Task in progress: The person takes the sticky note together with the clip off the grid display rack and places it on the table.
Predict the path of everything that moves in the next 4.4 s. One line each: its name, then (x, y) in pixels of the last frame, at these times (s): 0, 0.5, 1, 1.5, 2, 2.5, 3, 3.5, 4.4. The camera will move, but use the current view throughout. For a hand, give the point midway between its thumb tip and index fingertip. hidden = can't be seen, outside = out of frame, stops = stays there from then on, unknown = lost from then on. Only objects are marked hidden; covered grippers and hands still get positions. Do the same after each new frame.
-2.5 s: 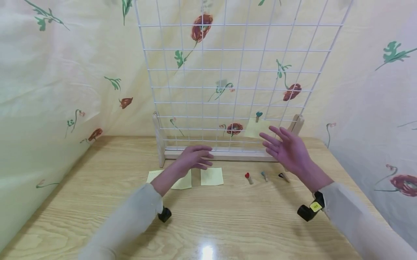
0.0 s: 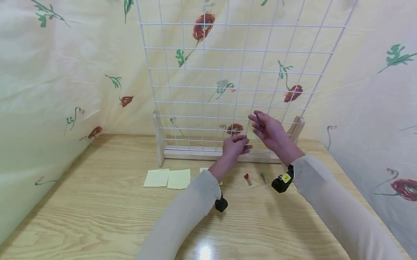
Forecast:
yellow sticky note: (253, 135) (253, 135) (253, 135) (252, 134) (248, 137) (235, 143) (217, 152) (201, 162) (196, 194)
wooden clip with teal heart: (257, 117) (257, 117) (257, 116) hidden hidden hidden (266, 135) (270, 145) hidden
left hand: (255, 138) (256, 138) (255, 141) (253, 144) (245, 149) (232, 155) (215, 162) (196, 173) (190, 203)
right hand: (263, 112) (263, 111) (264, 109) (266, 108) (270, 114) (273, 123) (272, 130) (275, 140) (276, 164)

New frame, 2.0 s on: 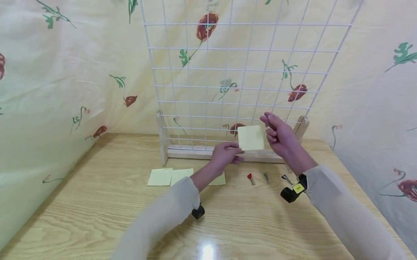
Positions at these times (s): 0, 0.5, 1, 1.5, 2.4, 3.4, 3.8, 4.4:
yellow sticky note: (251, 137) (238, 143) (221, 151) (204, 162) (199, 193) (197, 201) stops
wooden clip with teal heart: hidden hidden (270, 135) (274, 145) hidden hidden hidden (272, 184)
left hand: (248, 149) (235, 155) (218, 162) (199, 173) (193, 202) (191, 209) (190, 211) (188, 213)
right hand: (274, 114) (276, 123) (276, 130) (279, 140) (280, 164) (283, 177) stops

